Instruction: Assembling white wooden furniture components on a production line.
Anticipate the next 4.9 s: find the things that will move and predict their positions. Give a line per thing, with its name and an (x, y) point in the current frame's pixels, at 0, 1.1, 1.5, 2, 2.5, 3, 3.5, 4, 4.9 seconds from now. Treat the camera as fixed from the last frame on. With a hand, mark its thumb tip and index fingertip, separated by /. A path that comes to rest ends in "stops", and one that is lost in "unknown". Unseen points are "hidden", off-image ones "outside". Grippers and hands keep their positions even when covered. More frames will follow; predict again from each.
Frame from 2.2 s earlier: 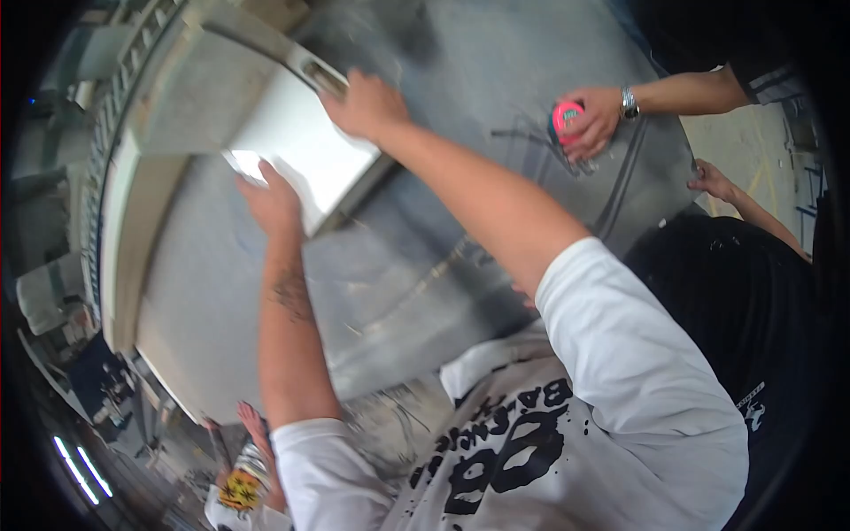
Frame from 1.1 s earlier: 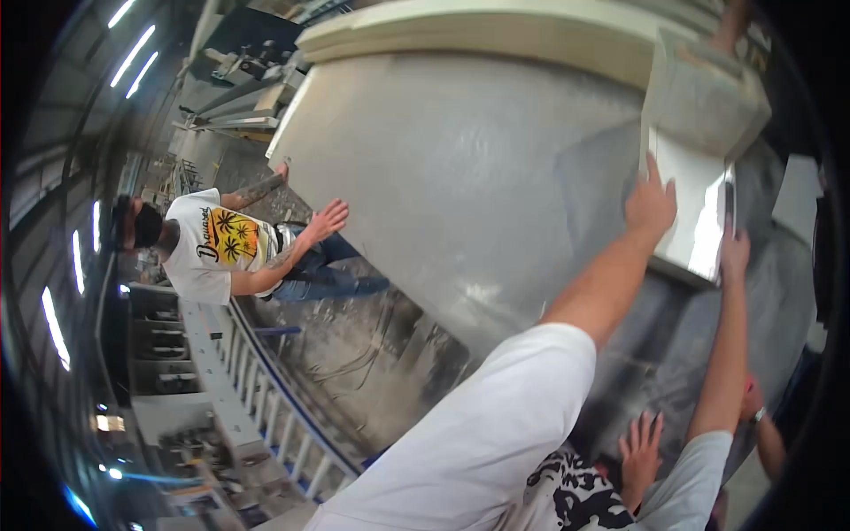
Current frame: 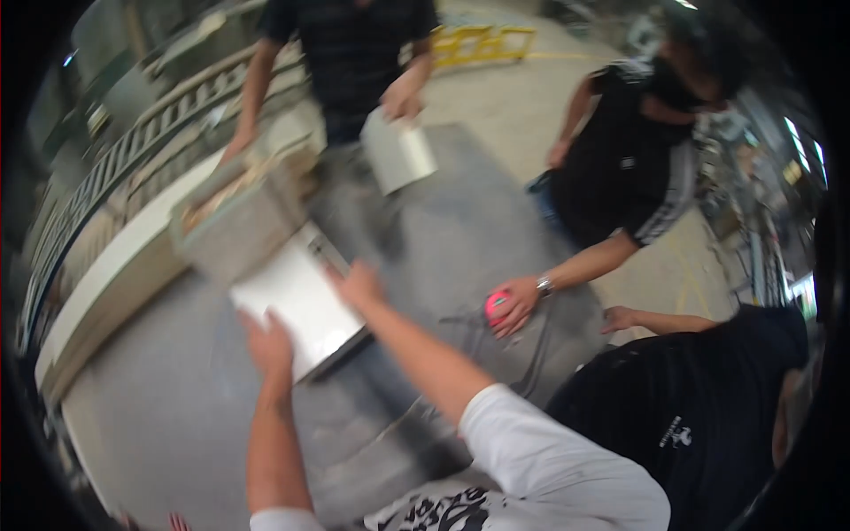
white L-shaped wooden assembly: (279, 269) (260, 275) stops
right hand: (326, 266)/(356, 270) (322, 271)/(340, 274) stops

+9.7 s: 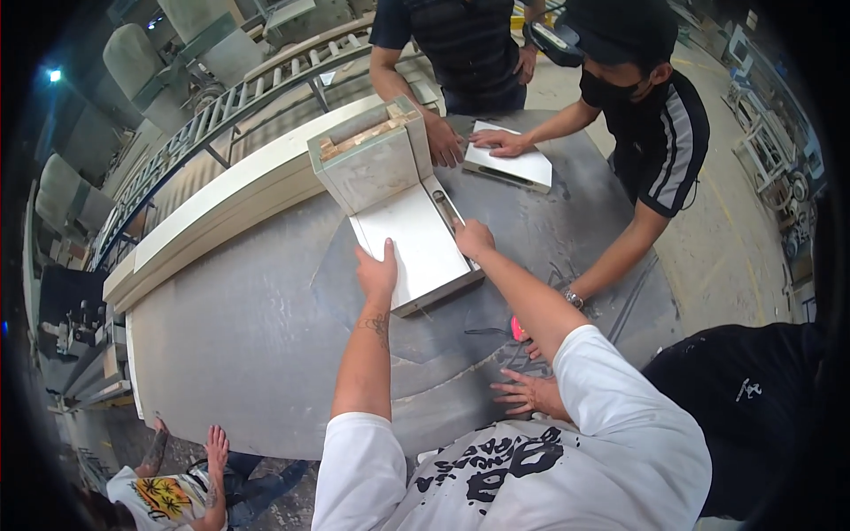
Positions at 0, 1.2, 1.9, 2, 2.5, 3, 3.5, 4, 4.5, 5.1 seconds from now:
left hand: (391, 242)/(359, 245) (387, 239)/(361, 246) (383, 238)/(360, 246) (380, 238)/(357, 248) (380, 240)/(359, 250) (377, 239)/(354, 249) (378, 234)/(352, 247) stops
right hand: (455, 220)/(462, 231) (479, 259)/(474, 242) (466, 249)/(481, 252) (463, 246)/(480, 250) (469, 259)/(475, 252) (480, 275)/(484, 258) (474, 269)/(474, 264) (468, 268)/(468, 263) (473, 271)/(473, 263) (469, 282)/(466, 259)

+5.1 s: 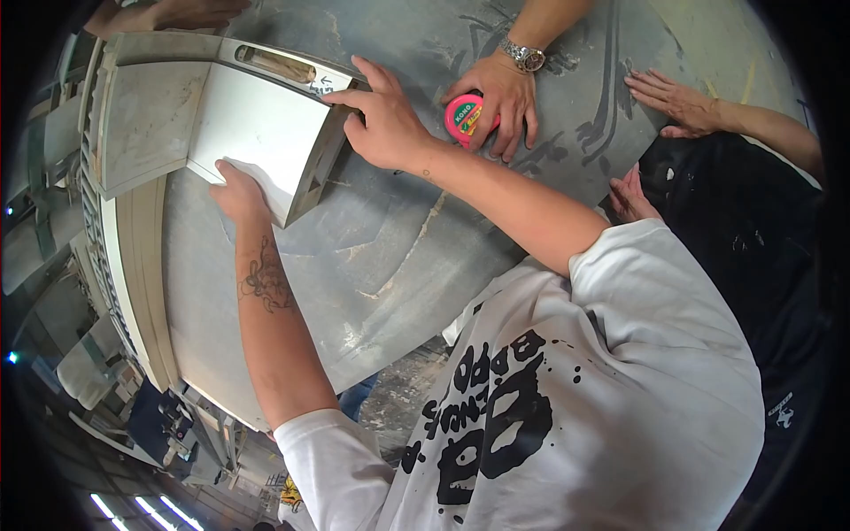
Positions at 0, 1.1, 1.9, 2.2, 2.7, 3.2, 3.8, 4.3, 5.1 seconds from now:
white L-shaped wooden assembly: (222, 117) (217, 117) (220, 118) (223, 116) (221, 112) (231, 91) (229, 107) stops
left hand: (220, 160)/(221, 181) (227, 159)/(228, 180) (228, 165)/(237, 174) (230, 163)/(242, 165) (230, 158)/(237, 160) (240, 139)/(243, 148) (242, 150)/(246, 157) (243, 143)/(248, 153) (234, 145)/(244, 151)
right hand: (352, 119)/(327, 97) (271, 84)/(278, 88) (275, 79)/(274, 64) (281, 68)/(282, 57) (276, 60)/(286, 29) (288, 53)/(299, 26) (294, 80)/(285, 52) (290, 81)/(283, 53) (285, 76)/(283, 49)

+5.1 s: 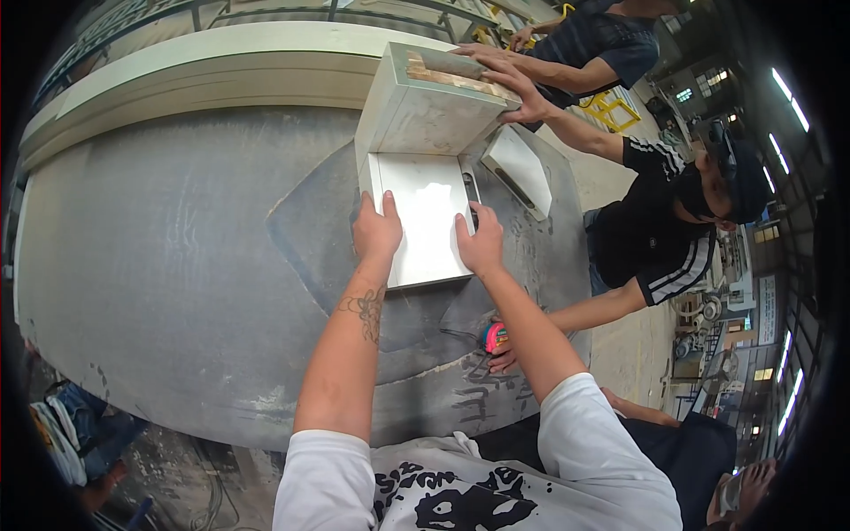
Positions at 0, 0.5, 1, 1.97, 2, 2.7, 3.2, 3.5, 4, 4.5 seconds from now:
white L-shaped wooden assembly: (418, 173) (426, 170) (446, 191) (454, 211) (454, 210) (499, 233) (507, 238) (505, 241) (509, 239) (513, 241)
left hand: (389, 193)/(366, 196) (390, 187)/(368, 185) (403, 190)/(391, 186) (390, 267)/(373, 208) (388, 272)/(373, 212) (417, 301)/(393, 223) (421, 292)/(406, 257) (424, 301)/(402, 263) (417, 316)/(402, 260) (418, 320)/(412, 275)
right hand: (458, 217)/(471, 204) (458, 218)/(474, 204) (453, 246)/(481, 234) (398, 285)/(431, 254) (402, 286)/(431, 254) (528, 288)/(531, 278) (569, 249)/(607, 232) (564, 244)/(599, 230) stops

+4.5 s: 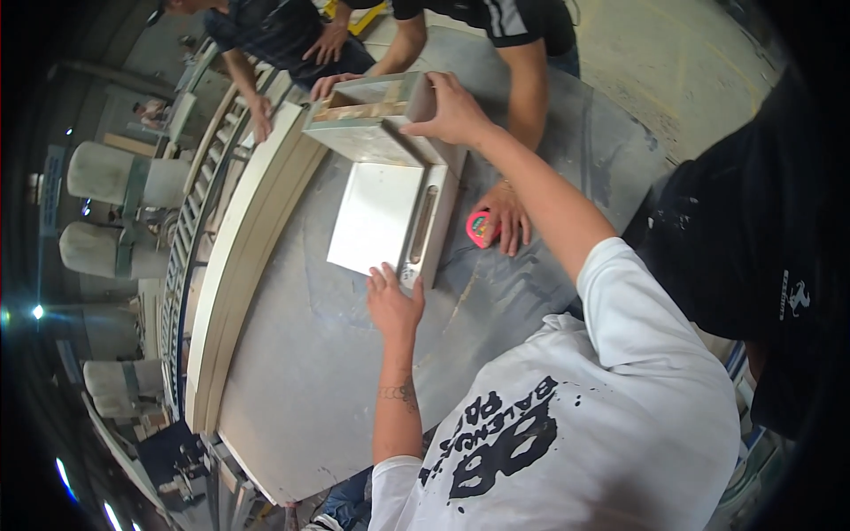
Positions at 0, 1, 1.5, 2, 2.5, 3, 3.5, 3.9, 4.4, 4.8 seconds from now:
left hand: (418, 280)/(382, 263) (405, 341)/(402, 333) (410, 413)/(393, 420) (410, 430)/(389, 431) (410, 434)/(387, 444) stops
right hand: (406, 130)/(430, 72) (394, 269)/(384, 236) (386, 247)/(397, 212) (384, 237)/(397, 207) (390, 239)/(398, 212) stops

